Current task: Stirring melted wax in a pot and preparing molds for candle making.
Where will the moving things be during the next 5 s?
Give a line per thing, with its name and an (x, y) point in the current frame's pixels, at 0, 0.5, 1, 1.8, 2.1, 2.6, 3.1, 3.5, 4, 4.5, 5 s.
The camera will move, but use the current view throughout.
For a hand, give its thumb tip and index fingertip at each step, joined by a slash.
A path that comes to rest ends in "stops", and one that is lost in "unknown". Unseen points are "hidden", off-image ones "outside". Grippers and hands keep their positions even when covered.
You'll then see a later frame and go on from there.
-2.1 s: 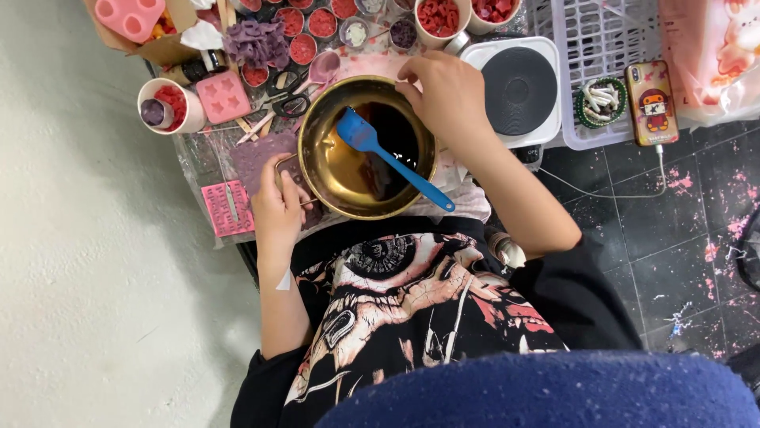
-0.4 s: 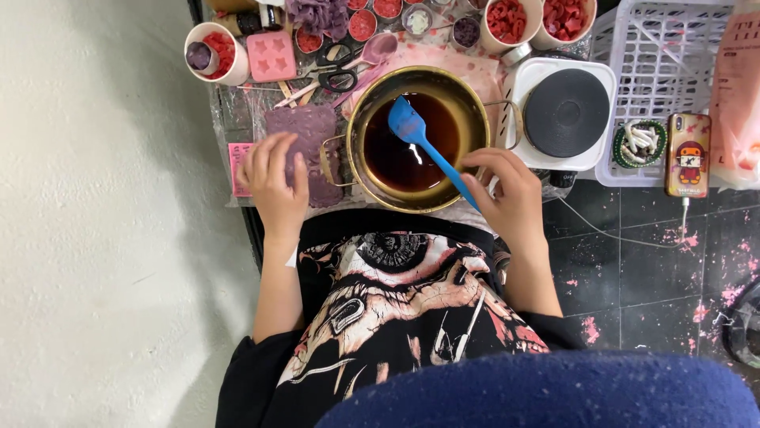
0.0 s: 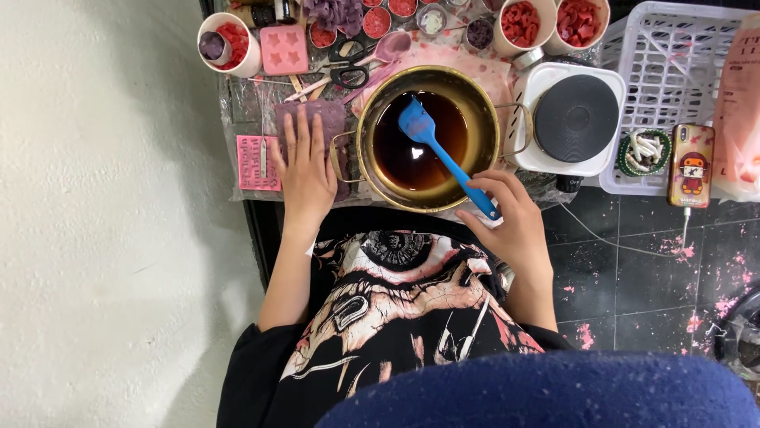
blue silicone spatula: (444, 157) (442, 154) (458, 175) (485, 155) (504, 159) (471, 166) (499, 189) (495, 183) (472, 171) (462, 168) (453, 163)
left hand: (332, 149)/(314, 115) (330, 151)/(318, 113) (344, 165)/(326, 123) (373, 187)/(352, 138) (296, 106)/(279, 71) (359, 125)/(350, 95) (392, 189)/(359, 122) (333, 159)/(299, 120) (355, 173)/(309, 124) (356, 200)/(334, 153) (352, 193)/(339, 191)
right hand: (459, 214)/(472, 182) (455, 209)/(469, 179) (493, 193)/(507, 178) (510, 179)/(507, 182) (544, 172)/(527, 184) (483, 184)/(487, 194) (548, 182)/(530, 209) (549, 183)/(522, 205) (496, 188)/(490, 199) (479, 187)/(482, 192) (475, 183)/(476, 188)

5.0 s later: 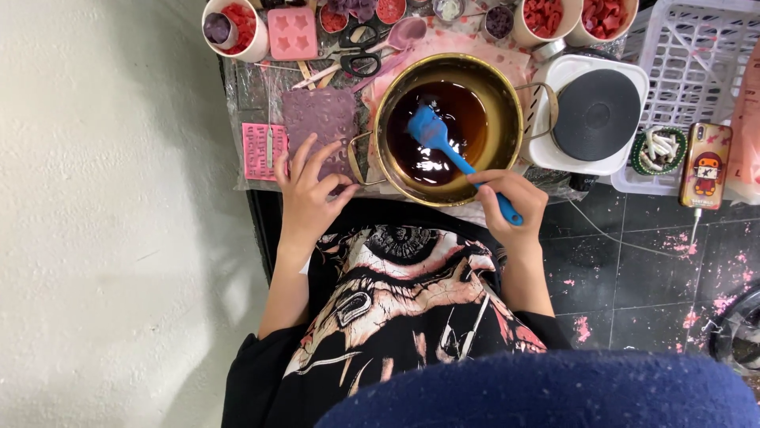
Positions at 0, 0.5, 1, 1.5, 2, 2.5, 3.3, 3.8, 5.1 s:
left hand: (355, 190)/(342, 187) (343, 193)/(335, 179) (338, 192)/(332, 188) (385, 141)/(394, 124) (369, 174)/(362, 156) (351, 161)/(344, 158) (340, 158)/(329, 148) (342, 197)/(342, 153) (305, 139)/(299, 122)
right hand: (482, 184)/(482, 190) (483, 180)/(484, 187) (480, 179)/(482, 185) (465, 188)/(469, 188) (463, 188)/(462, 193) (460, 189)/(460, 193) (476, 184)/(478, 187) stops

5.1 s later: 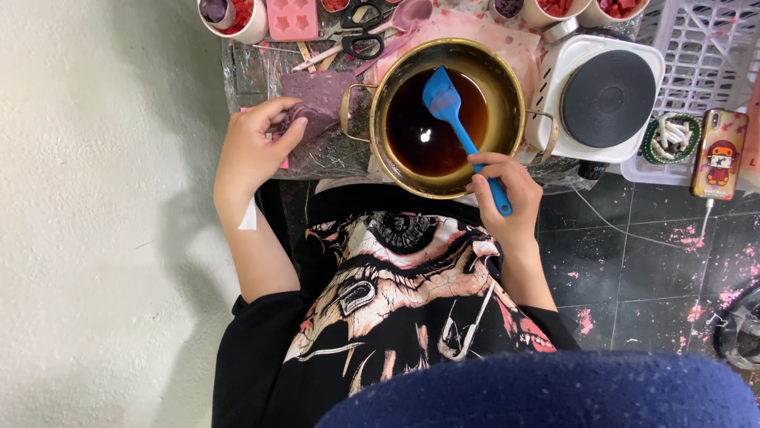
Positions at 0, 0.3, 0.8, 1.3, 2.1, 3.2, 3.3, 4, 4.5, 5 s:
gold two-handled pot: (446, 118) (446, 118) (449, 115) (462, 113) (465, 112) (459, 115) stops
blue silicone spatula: (467, 143) (464, 143) (452, 143) (464, 140) (474, 145) (475, 161) (481, 168) (491, 164) (476, 154) (473, 158)
purple wax-covered mold: (313, 105) (313, 104) (314, 102) (320, 118) stops
left hand: (303, 122)/(298, 104) (299, 115)/(292, 98) (300, 118)/(291, 101) (351, 178)/(345, 154) (339, 163)/(328, 139) (362, 126)/(343, 79) (362, 125)/(343, 78) (362, 131)/(344, 87) (279, 139)/(260, 106) (287, 152)/(286, 132)
right hand: (476, 174)/(480, 176) (469, 179)/(478, 180) (445, 201)/(450, 190) (449, 196)/(455, 185) (466, 194)/(476, 183) (502, 200)/(492, 192) (525, 213)/(501, 199) (545, 213)/(511, 193) (490, 192)/(492, 189) (512, 194)/(498, 192)

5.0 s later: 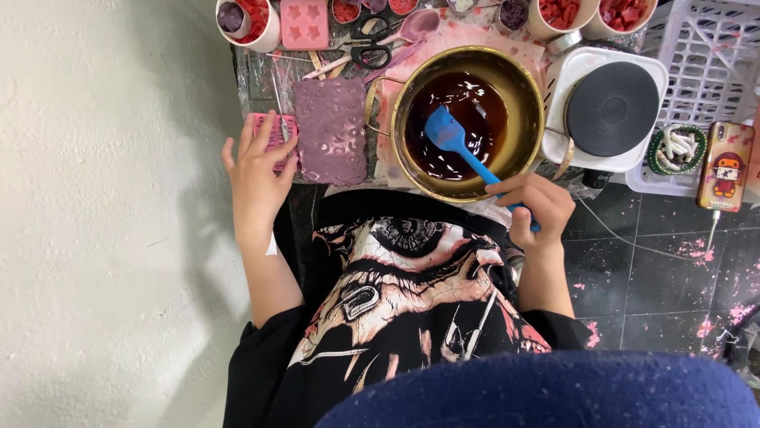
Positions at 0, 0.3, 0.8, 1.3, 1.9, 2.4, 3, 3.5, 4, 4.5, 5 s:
thin metal needle tool: (284, 127) (284, 128) (283, 135) (282, 130) (281, 141) (273, 136) (262, 130) stops
left hand: (296, 159)/(295, 140) (296, 156)/(293, 146) (280, 154)/(275, 151) (292, 159)/(287, 155) (412, 129)/(402, 126) (309, 129)/(303, 111) (290, 160)/(286, 152) (292, 164)/(287, 155) (291, 144)/(289, 115) (327, 130)/(294, 93) (363, 134)/(337, 87)
right hand: (517, 202)/(504, 201) (519, 201)/(505, 202) (523, 197)/(505, 200) (525, 196)/(506, 200) (528, 201)/(508, 200) (534, 198)/(510, 193) (522, 195)/(506, 197) (524, 191)/(505, 196) (514, 187)/(501, 195) (510, 183)/(499, 193) (505, 184)/(498, 191)

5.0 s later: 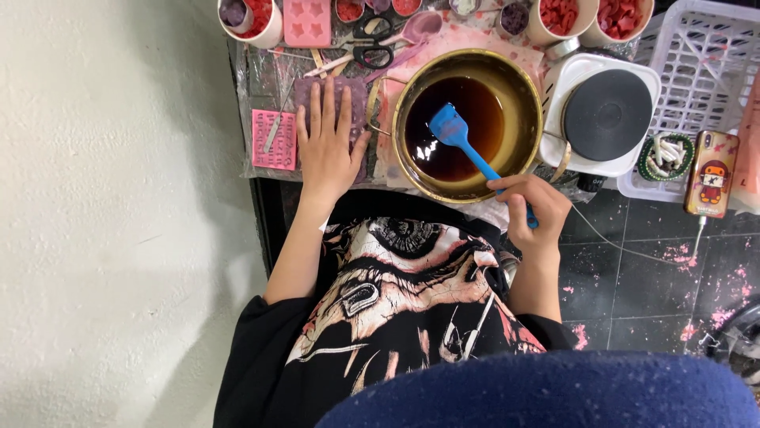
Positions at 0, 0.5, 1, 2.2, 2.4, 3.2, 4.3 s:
purple wax-covered mold: (331, 128) (334, 130) (332, 112) (366, 143) (370, 141) (369, 141) (347, 135)
left hand: (368, 133)/(345, 87) (351, 196)/(360, 96) (331, 147)/(320, 119) (332, 140)/(321, 121) (337, 135)/(329, 114) (349, 138)/(340, 117) (321, 134)/(312, 115)
right hand: (511, 187)/(504, 194) (483, 194)/(492, 192) (467, 203)/(484, 200) (408, 155)/(418, 98) (405, 150)/(416, 111) (411, 150)/(402, 126) (445, 129)/(447, 81)

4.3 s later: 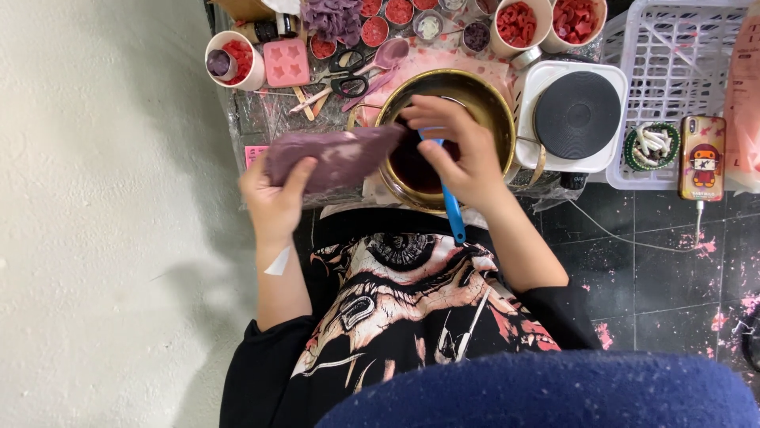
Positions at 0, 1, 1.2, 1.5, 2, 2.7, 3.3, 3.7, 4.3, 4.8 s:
blue silicone spatula: (446, 184) (446, 184) (446, 184) (446, 184) (443, 164) (447, 167) (503, 145) (494, 145) (428, 168) (428, 168)
purple wax-covered mold: (332, 159) (303, 115) (315, 127) (317, 148) stops
left hand: (312, 161)/(302, 145) (300, 126)/(293, 102) (323, 169)/(328, 140) (317, 193)/(323, 165) (353, 166)/(326, 121) (360, 157)/(357, 125) (356, 170)/(351, 152) (359, 176)/(350, 167) (381, 187)/(369, 160) (380, 184)/(371, 161)
right hand: (424, 143)/(419, 99) (440, 165)/(435, 146) (441, 167)/(435, 150) (433, 174)/(428, 158) (458, 182)/(448, 171) (463, 210)/(463, 190) (530, 166)/(528, 164) (507, 172)/(513, 165) (497, 168)/(495, 156) (487, 167)/(479, 152)

